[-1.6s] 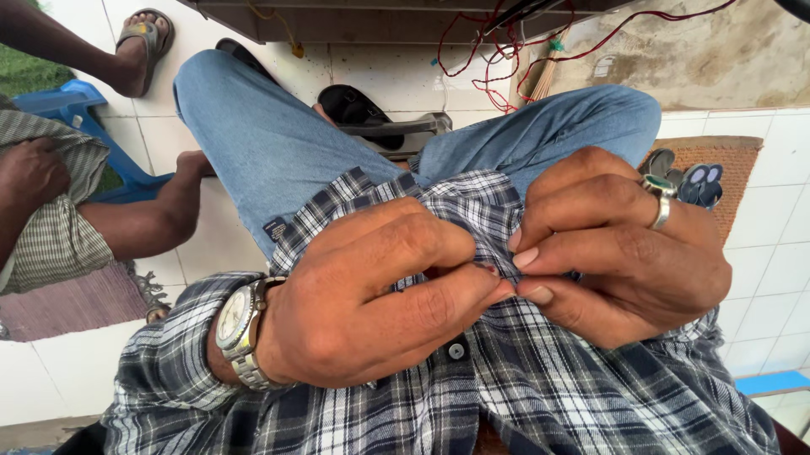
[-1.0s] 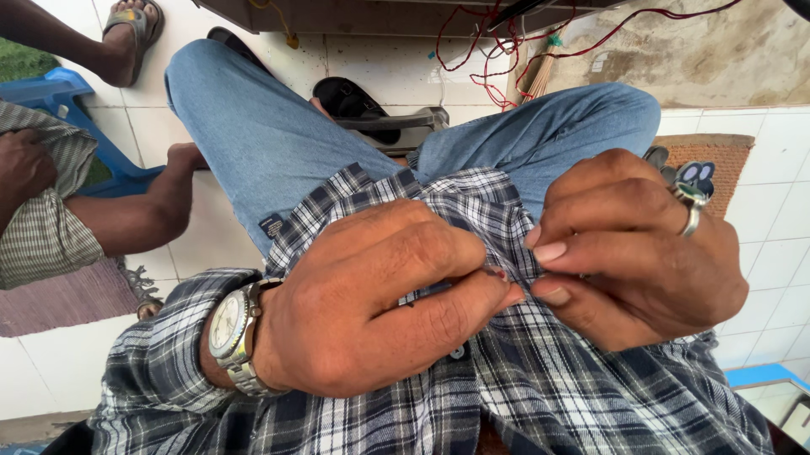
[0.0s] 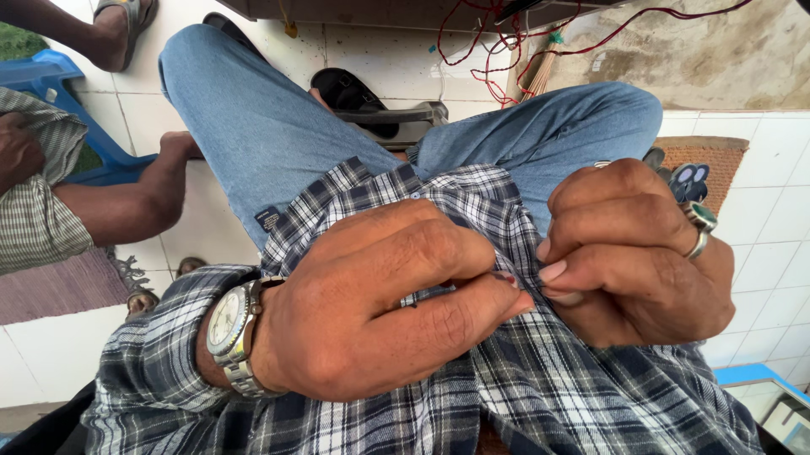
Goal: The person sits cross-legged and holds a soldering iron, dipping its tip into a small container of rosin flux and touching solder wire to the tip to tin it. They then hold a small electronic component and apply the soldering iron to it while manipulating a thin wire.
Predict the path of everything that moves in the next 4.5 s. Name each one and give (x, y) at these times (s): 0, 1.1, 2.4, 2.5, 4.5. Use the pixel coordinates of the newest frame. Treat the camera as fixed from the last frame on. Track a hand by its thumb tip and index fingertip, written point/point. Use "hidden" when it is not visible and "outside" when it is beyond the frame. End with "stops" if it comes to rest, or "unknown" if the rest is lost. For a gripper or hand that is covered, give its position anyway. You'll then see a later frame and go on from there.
short thin wire: (528, 283) (520, 275) (523, 266) (524, 264) hidden
left hand: (527, 327)/(515, 288) (514, 327)/(506, 270) (521, 288)/(503, 256) (514, 286)/(496, 254) (301, 170)/(293, 155)
right hand: (523, 275)/(559, 257) (522, 268)/(546, 250) (636, 262)/(609, 221) (640, 260)/(607, 221) outside

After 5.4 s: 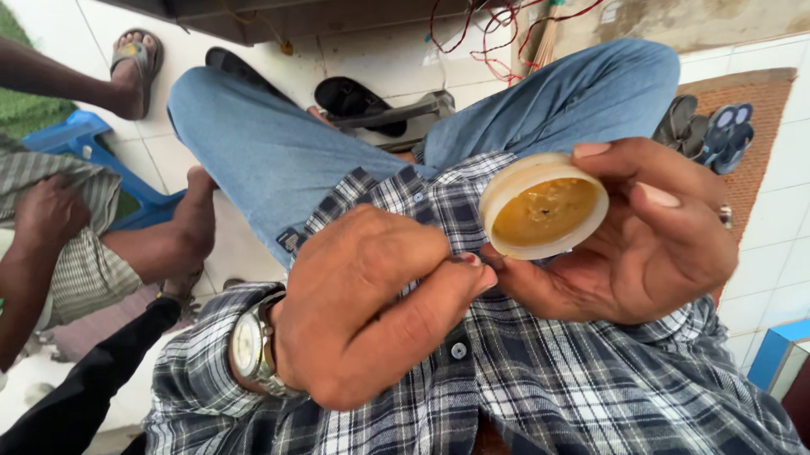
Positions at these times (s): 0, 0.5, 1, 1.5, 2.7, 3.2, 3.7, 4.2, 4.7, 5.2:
round container of rosin flux: (544, 207) (531, 204) (522, 212) (517, 214) (510, 214) (525, 214) outside hidden hidden hidden
short thin wire: (487, 259) (495, 243) (492, 245) (498, 242) (503, 247) (493, 257) hidden hidden hidden hidden
left hand: (484, 285)/(471, 260) (492, 260)/(477, 233) (490, 268)/(491, 231) (495, 264)/(498, 230) (494, 272)/(501, 234) (474, 274)/(465, 253) (419, 170)/(415, 160) (346, 106)/(345, 107) (331, 84)/(330, 89) (379, 119)/(379, 121)
right hand: (486, 245)/(670, 194) (482, 252)/(645, 200) (478, 240)/(613, 234) (481, 243)/(601, 250) (485, 252)/(588, 242) (489, 254)/(602, 196) outside outside outside outside

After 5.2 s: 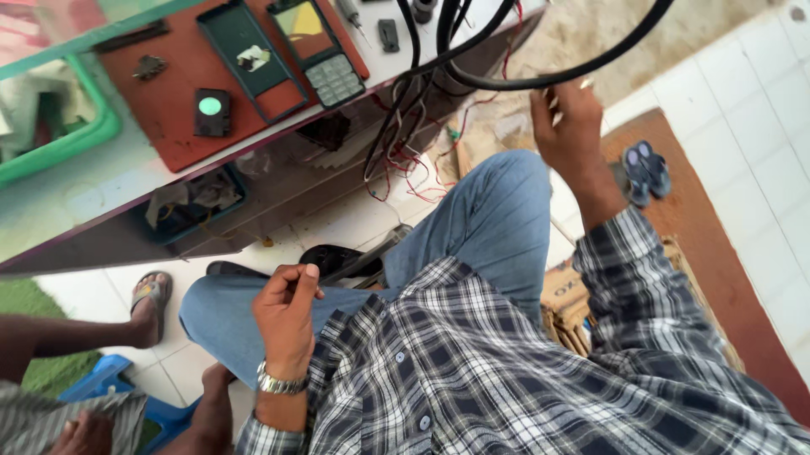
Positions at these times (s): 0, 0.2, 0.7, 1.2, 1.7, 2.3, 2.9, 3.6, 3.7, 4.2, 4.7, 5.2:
soldering iron with red cord: hidden hidden outside (565, 99) (579, 137) (544, 162) (535, 158) (567, 50) (543, 37) (552, 19) (535, 32) (530, 32)
left hand: (313, 266)/(313, 267) (320, 290)/(320, 290) (330, 291)/(334, 293) (349, 312)/(354, 314) (347, 315)/(352, 316) (332, 305)/(335, 307) (333, 300)/(335, 302) (346, 258)/(349, 259) (349, 257)/(352, 257) (353, 257)/(355, 259) (346, 267)/(347, 267) (347, 263)/(349, 263)
right hand: (533, 88)/(536, 75) outside outside (556, 113)/(558, 96) (584, 105)/(567, 103) (563, 148)/(555, 165) (568, 157)/(551, 152) (562, 52)/(560, 41) (551, 45)/(549, 29) (553, 15)/(555, 1) (540, 22)/(537, 11) (534, 34)/(536, 19)

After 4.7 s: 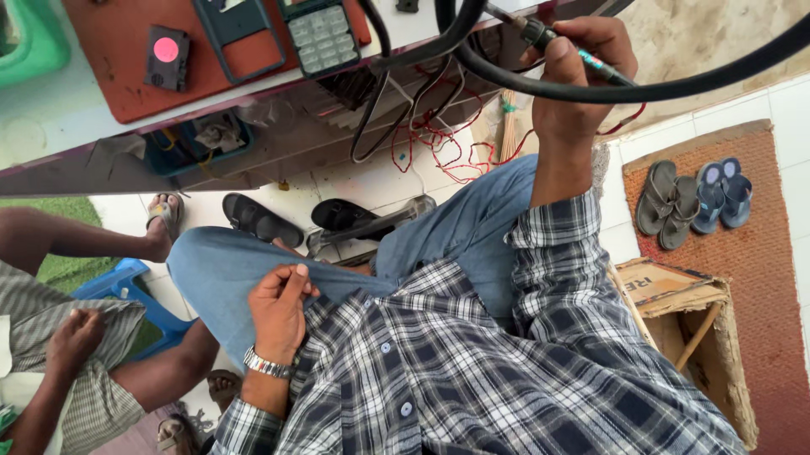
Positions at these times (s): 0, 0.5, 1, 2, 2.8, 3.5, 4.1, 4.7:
soldering iron with red cord: (557, 45) (555, 42) (551, 44) (555, 39) (624, 79) (512, 316) (432, 382) (434, 383)
left hand: (303, 260)/(305, 260) (307, 255)/(309, 256) (307, 258)/(309, 256) (306, 258)/(310, 255) (304, 263)/(306, 263) (271, 390)/(259, 384) outside outside
right hand: (563, 35)/(567, 18) (558, 46)/(569, 25) (553, 45)/(562, 27) (553, 42)/(564, 25) (633, 83)/(645, 61) (548, 338)/(536, 314) (465, 396)/(442, 364) (468, 396)/(446, 367)

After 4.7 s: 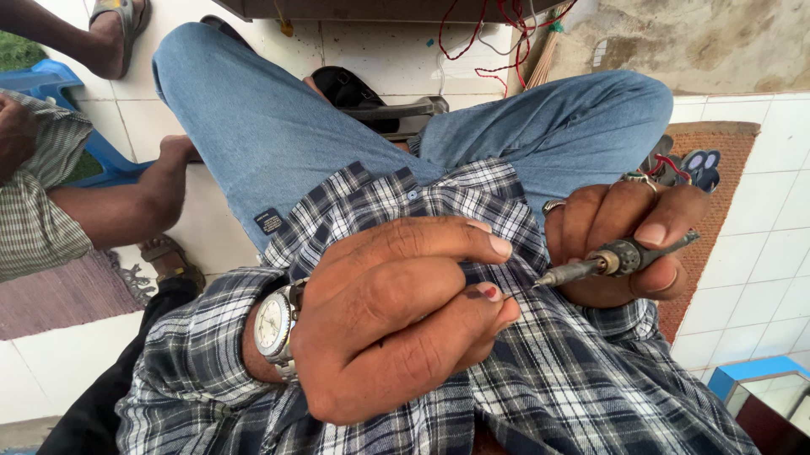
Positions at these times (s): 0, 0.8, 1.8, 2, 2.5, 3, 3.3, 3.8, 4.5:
soldering iron with red cord: (619, 258) (623, 257) (626, 255) (628, 251) outside (761, 61) (644, 49) (568, 135) (617, 195)
left hand: (540, 295)/(498, 297) (540, 296)/(502, 301) (549, 296)/(510, 297) (522, 296)/(492, 293) (424, 255)/(416, 252) (355, 220)/(351, 215) (274, 219)/(269, 212) (220, 188)/(221, 189) (293, 198)/(297, 201)
right hand: (672, 277)/(652, 241) (678, 275)/(659, 239) (686, 270)/(661, 235) (683, 269)/(658, 233) outside outside (721, 70)/(696, 35) (625, 123)/(608, 117) (689, 196)/(655, 181)

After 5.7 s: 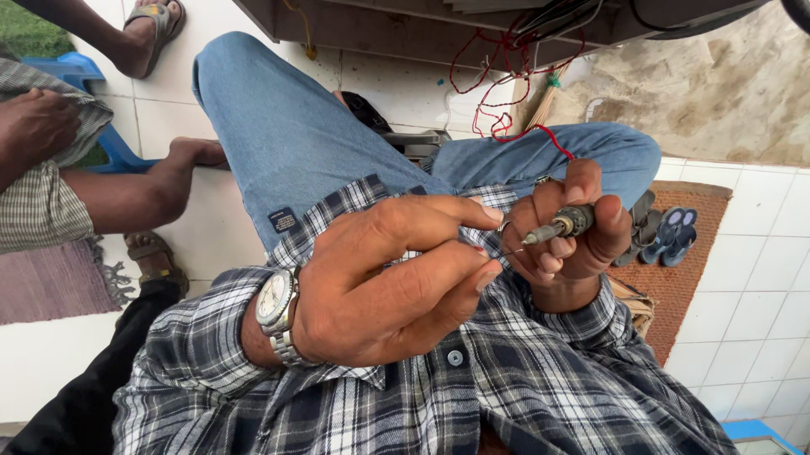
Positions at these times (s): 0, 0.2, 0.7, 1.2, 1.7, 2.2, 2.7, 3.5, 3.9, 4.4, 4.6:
soldering iron with red cord: (570, 222) (565, 224) (567, 225) (569, 227) (572, 224) (570, 221) (571, 221) (575, 223) (576, 219) (577, 220) (585, 229)
short thin wire: (505, 254) (503, 252) (506, 252) (508, 255) (513, 250) (513, 249) (513, 248) (516, 247) (516, 244) (513, 239) (500, 229)
left hand: (492, 269)/(476, 259) (495, 265)/(478, 255) (498, 265)/(480, 254) (502, 266)/(485, 252) (501, 269)/(495, 247) (499, 268)/(492, 250) (499, 264)/(493, 247) (501, 261)/(496, 244) (498, 259)/(492, 242) (500, 259)/(492, 243) (494, 254)/(477, 236)
right hand: (622, 202)/(580, 201) (618, 203)/(577, 204) (618, 206)/(577, 207) (619, 207)/(579, 206) (625, 205)/(583, 202) (623, 202)/(581, 199) (625, 202)/(583, 199) (629, 204)/(586, 201) (632, 202)/(587, 199) (630, 210)/(592, 201) (631, 228)/(599, 214)

